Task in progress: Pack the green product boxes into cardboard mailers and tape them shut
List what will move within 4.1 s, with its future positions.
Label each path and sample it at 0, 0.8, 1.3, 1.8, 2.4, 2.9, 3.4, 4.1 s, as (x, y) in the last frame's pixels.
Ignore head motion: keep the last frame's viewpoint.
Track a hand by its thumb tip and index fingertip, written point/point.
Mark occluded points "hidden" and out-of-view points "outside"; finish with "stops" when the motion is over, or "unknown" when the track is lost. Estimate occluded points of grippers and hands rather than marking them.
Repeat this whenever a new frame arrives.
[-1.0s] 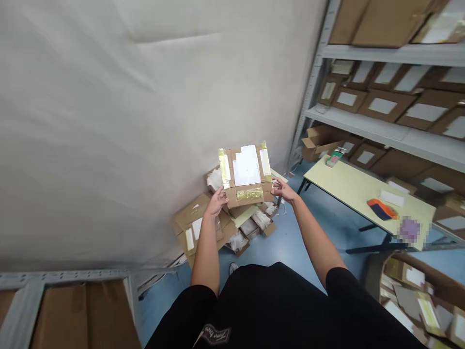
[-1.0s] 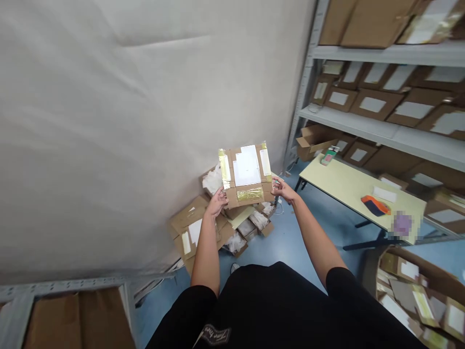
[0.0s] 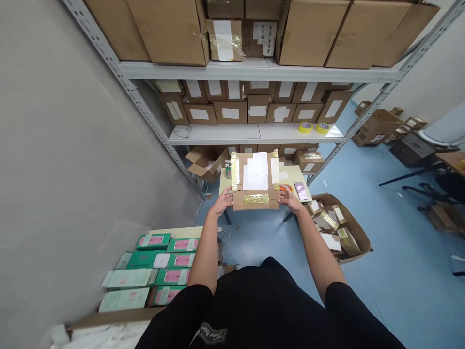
brown cardboard mailer box: (255, 180) (251, 167) (247, 174) (251, 176) (253, 176) (253, 175) (253, 175) (255, 180)
left hand: (235, 203)/(232, 186) (236, 182)/(233, 174) (248, 182)/(242, 174) (244, 168)/(238, 166) (241, 171)/(238, 167) (242, 171)/(238, 168) (244, 177)/(238, 168) (244, 177)/(245, 177)
right hand: (278, 201)/(278, 184) (269, 178)/(266, 171) (254, 192)/(252, 183) (264, 185)/(261, 182) (269, 182)/(267, 179) (265, 178)/(266, 172) (264, 178)/(264, 174) (267, 178)/(267, 182)

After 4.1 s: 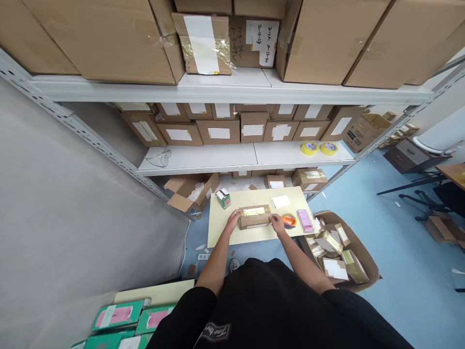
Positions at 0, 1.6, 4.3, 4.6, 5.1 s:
orange and blue tape dispenser: (288, 221) (288, 221) (262, 216) stops
left hand: (241, 214)/(242, 212) (244, 211)/(240, 208) (255, 201)/(252, 202) (250, 200)/(248, 202) (246, 200)/(240, 202)
right hand: (269, 215)/(269, 217) (267, 213)/(268, 212) (263, 222)/(262, 216) stops

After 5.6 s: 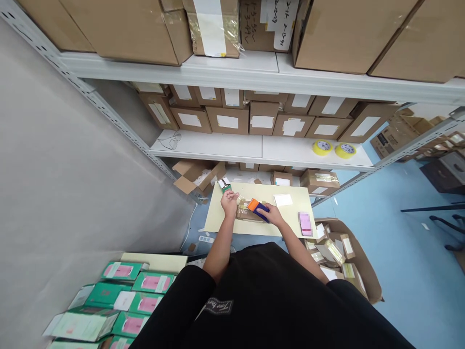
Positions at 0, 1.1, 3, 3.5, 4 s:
orange and blue tape dispenser: (258, 208) (268, 211) (278, 212) (290, 221) (290, 221)
left hand: (239, 193)/(233, 193) (234, 204)/(233, 208) (245, 205)/(242, 201) (245, 204)/(242, 202) (242, 203)/(238, 199)
right hand: (258, 209)/(263, 212) (267, 211)/(274, 213) (278, 211)/(282, 215) (263, 212)/(265, 211) (268, 205)/(269, 203)

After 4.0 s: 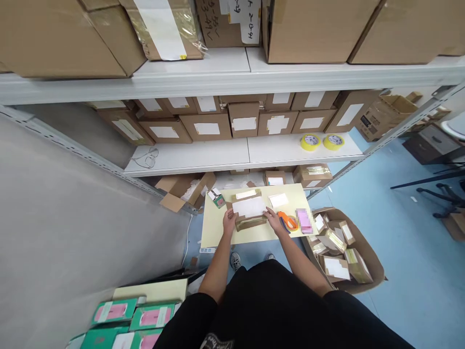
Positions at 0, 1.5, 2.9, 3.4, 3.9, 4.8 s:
brown cardboard mailer box: (249, 210) (249, 213) (250, 213) (252, 236) (205, 329) outside
right hand: (264, 212)/(265, 208) (262, 211)/(263, 205) (260, 213)/(263, 202) (255, 221)/(250, 209) (202, 318)/(188, 307) outside

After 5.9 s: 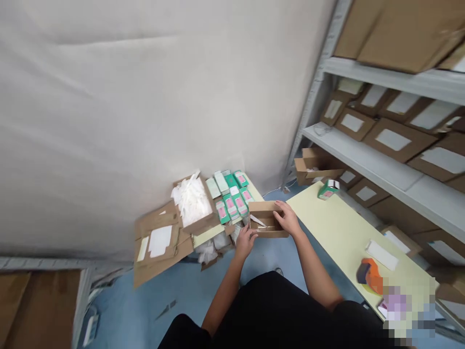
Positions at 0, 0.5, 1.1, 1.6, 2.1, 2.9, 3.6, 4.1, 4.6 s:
brown cardboard mailer box: (267, 219) (334, 225) (344, 214) (342, 216) (342, 216) (342, 216) (342, 214) (343, 213) (346, 211)
green product box: (328, 190) (328, 190) (328, 190) (325, 185) (323, 185) (360, 209) (338, 216) stops
slim white packet: (257, 220) (324, 220) (336, 207) (334, 208) (334, 208) (334, 208) hidden hidden hidden
left hand: (255, 234)/(257, 232) (314, 228)/(317, 227) (327, 212)/(330, 212) (322, 189)/(324, 185) (322, 184)/(325, 176) (355, 199)/(358, 189) (330, 214)/(336, 202) (328, 217)/(332, 210) (331, 216)/(330, 215)
right hand: (275, 212)/(273, 203) (355, 229)/(359, 219) (358, 219)/(370, 211) (335, 193)/(342, 187) unknown

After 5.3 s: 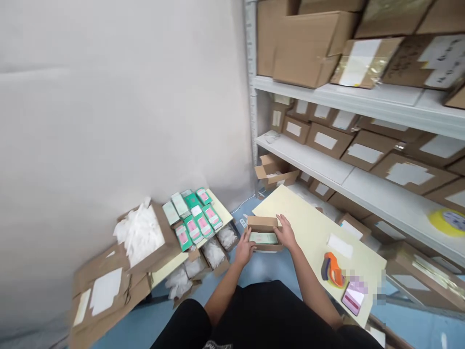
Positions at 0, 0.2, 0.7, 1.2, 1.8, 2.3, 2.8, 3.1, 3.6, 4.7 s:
brown cardboard mailer box: (264, 235) (239, 240) (166, 278) (151, 289) (155, 283) (153, 285) (197, 258) (247, 236) (293, 225) (299, 219)
green product box: (263, 238) (239, 243) (165, 283) (151, 291) (154, 285) (154, 288) (196, 262) (246, 239) (291, 228) (299, 218)
slim white packet: hidden hidden hidden hidden (147, 246) (149, 290) (193, 262) (243, 236) (290, 224) (299, 215)
left hand: (254, 248)/(256, 248) (232, 257)/(234, 257) (160, 302)/(164, 300) (147, 307)/(151, 305) (146, 305)/(150, 303) (149, 306)/(154, 304) (191, 278)/(195, 277) (237, 251)/(239, 251) (278, 230)/(280, 231) (280, 226)/(290, 216)
right hand: (274, 228)/(275, 216) (248, 230)/(246, 219) (160, 262)/(157, 252) (138, 260)/(144, 249) (143, 250)/(146, 245) (157, 283)/(157, 263) (207, 251)/(207, 233) (264, 236)/(267, 219) (312, 239)/(323, 227) (311, 236)/(322, 239)

